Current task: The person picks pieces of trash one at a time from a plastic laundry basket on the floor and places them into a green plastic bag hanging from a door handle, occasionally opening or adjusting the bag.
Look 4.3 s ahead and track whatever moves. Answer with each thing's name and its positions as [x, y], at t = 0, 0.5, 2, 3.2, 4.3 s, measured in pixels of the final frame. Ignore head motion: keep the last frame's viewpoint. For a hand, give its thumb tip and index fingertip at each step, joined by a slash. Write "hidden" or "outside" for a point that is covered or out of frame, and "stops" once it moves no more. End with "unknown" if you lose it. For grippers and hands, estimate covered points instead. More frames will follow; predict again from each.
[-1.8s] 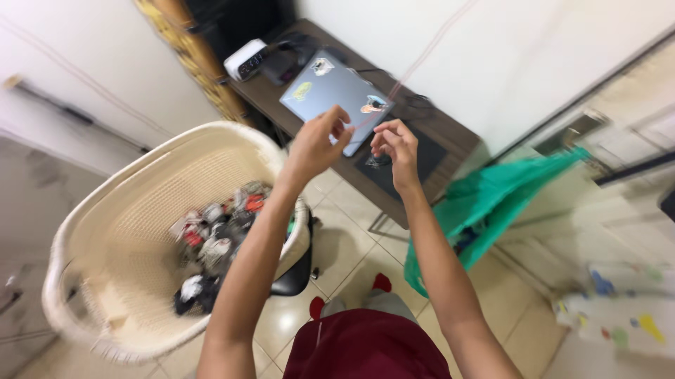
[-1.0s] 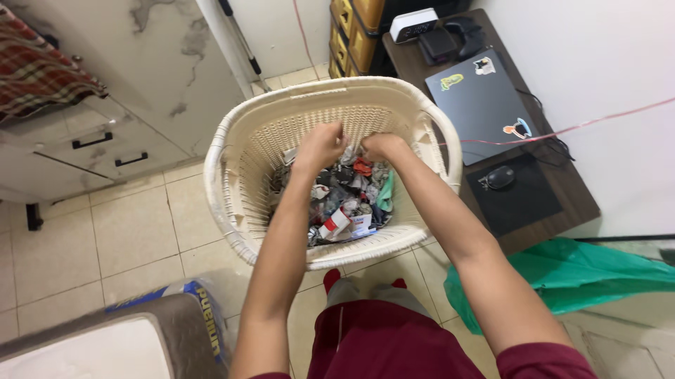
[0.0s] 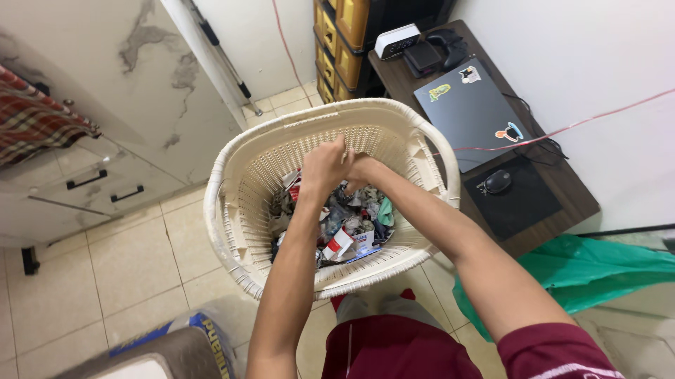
left hand: [354, 150]/[339, 146] [374, 136]/[359, 148] [535, 302]/[526, 295] [445, 144]/[435, 138] [344, 168]/[341, 164]
right hand: [349, 190]/[341, 180] [382, 149]/[391, 154] [602, 330]/[565, 315] [491, 147]/[483, 152] [357, 199]/[358, 192]

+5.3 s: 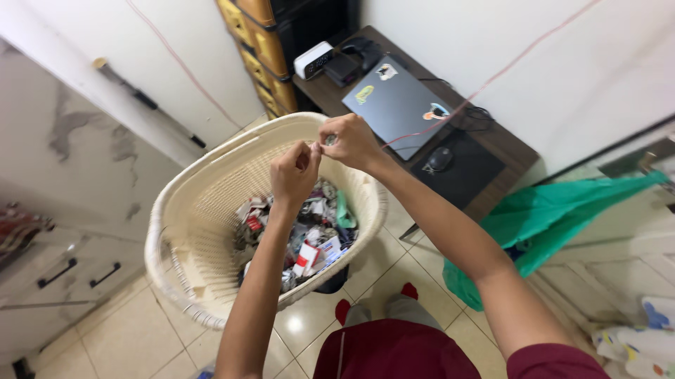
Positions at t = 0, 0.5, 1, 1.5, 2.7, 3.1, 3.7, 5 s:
crumpled grey-white paper: [330, 139] [443, 229] [517, 287] [512, 271] hidden hidden hidden hidden
mint green face mask: [344, 211] [344, 211] [344, 211] [344, 211] [344, 211] [344, 211] [344, 211] [436, 139]
left hand: [318, 144]/[308, 159] [521, 162]/[499, 167] [510, 270]/[518, 257] [510, 265]/[511, 249] [452, 129]/[431, 124] [284, 173]/[277, 176] [294, 176]/[282, 178] [436, 120]/[428, 101]
right hand: [314, 146]/[325, 140] [516, 162]/[512, 180] [541, 272]/[525, 272] [534, 267]/[517, 274] [466, 133]/[461, 136] [299, 172]/[304, 169] [358, 218]/[352, 215] [460, 158]/[444, 138]

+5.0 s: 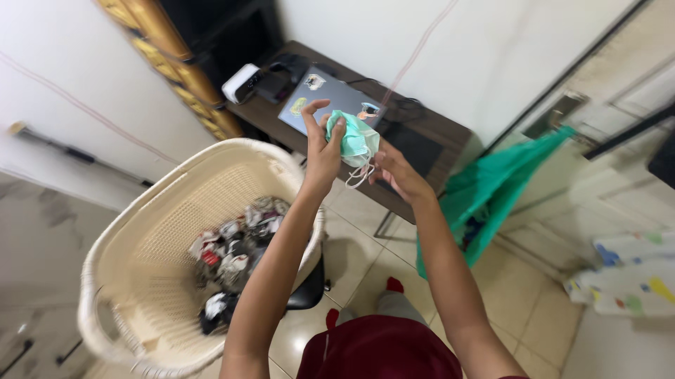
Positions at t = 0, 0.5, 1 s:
mint green face mask: [353, 138] [473, 189] [471, 242]
left hand: [342, 121]/[332, 106] [482, 189]/[481, 171] [480, 239]/[484, 219]
right hand: [376, 152]/[362, 136] [497, 193]/[498, 187] [485, 239]/[487, 239]

